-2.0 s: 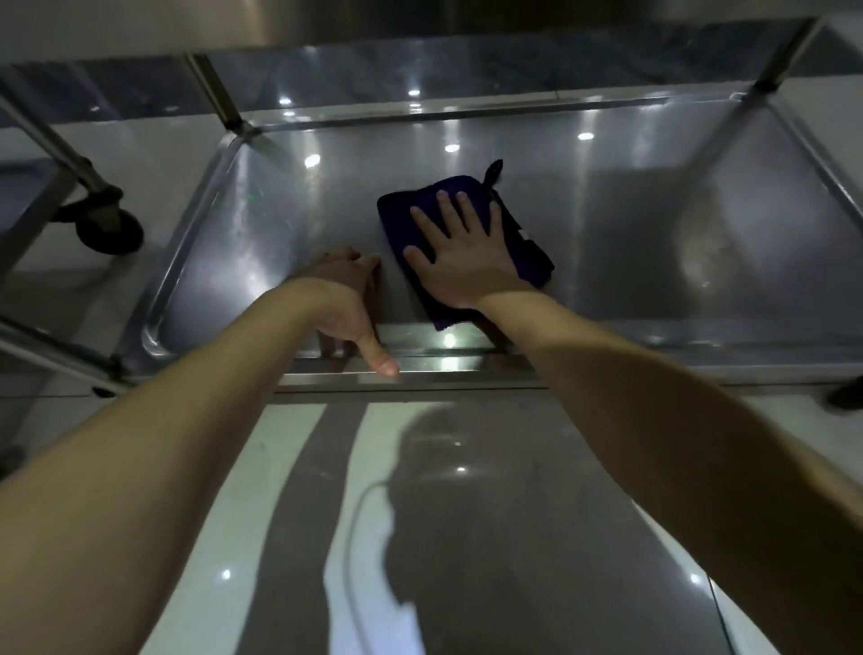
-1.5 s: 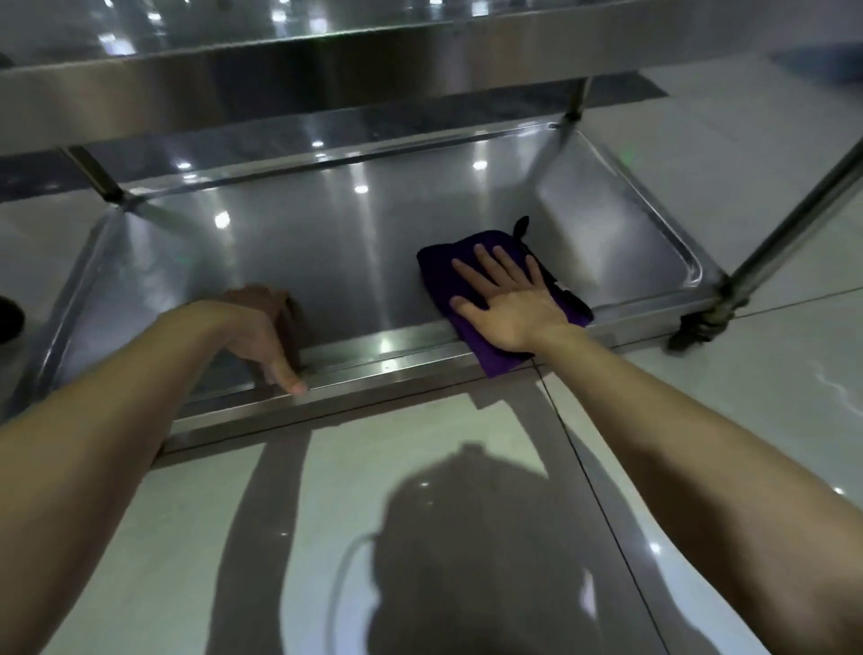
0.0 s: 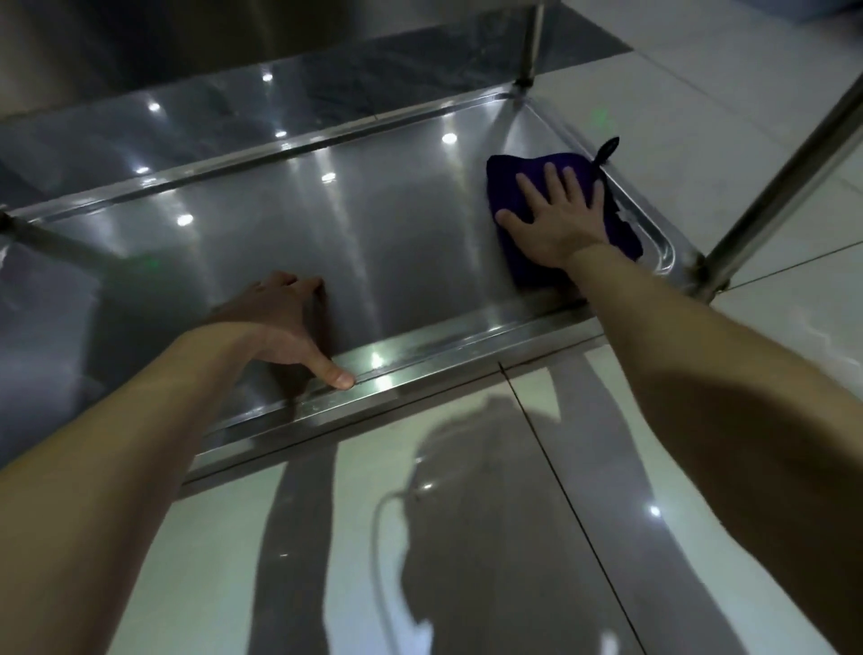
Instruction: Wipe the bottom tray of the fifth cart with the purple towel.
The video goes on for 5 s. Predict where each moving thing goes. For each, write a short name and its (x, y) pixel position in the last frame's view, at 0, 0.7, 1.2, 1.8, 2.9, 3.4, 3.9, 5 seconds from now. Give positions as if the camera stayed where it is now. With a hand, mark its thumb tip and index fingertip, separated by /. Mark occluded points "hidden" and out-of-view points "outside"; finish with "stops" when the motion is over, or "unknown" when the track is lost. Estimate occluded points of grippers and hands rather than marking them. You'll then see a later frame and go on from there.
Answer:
purple towel: (558, 216) (568, 252) (469, 183) (488, 298) (354, 214) (251, 330) (247, 377) (95, 269)
left hand: (361, 394)/(323, 277) (358, 397)/(318, 282) (363, 397)/(321, 275) (289, 374)/(240, 306) (182, 397)/(168, 354) (145, 398)/(125, 361) outside outside
right hand: (500, 214)/(526, 178) (515, 263)/(519, 217) (416, 188)/(432, 153) (442, 322)/(433, 267) (301, 224)/(314, 188) (197, 363)/(188, 317) (192, 413)/(180, 367) (21, 289)/(47, 250)

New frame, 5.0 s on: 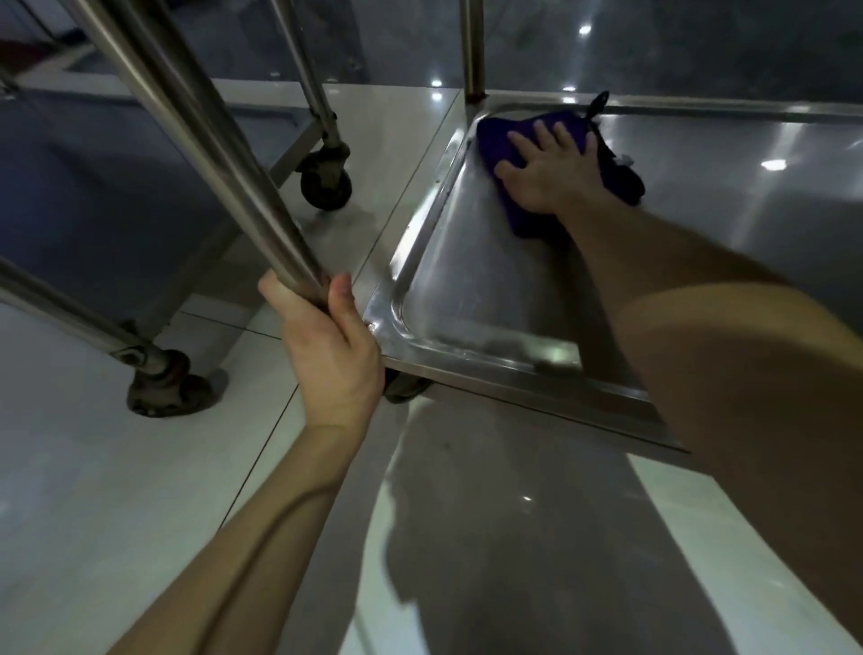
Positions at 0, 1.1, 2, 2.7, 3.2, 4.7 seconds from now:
purple towel: (553, 170) (454, 410) (133, 486) hidden hidden hidden
left hand: (334, 278)/(315, 280) (159, 437)/(243, 334) (9, 402)/(39, 368) unknown
right hand: (502, 163)/(519, 135) (410, 396)/(355, 347) (312, 516)/(320, 478) unknown

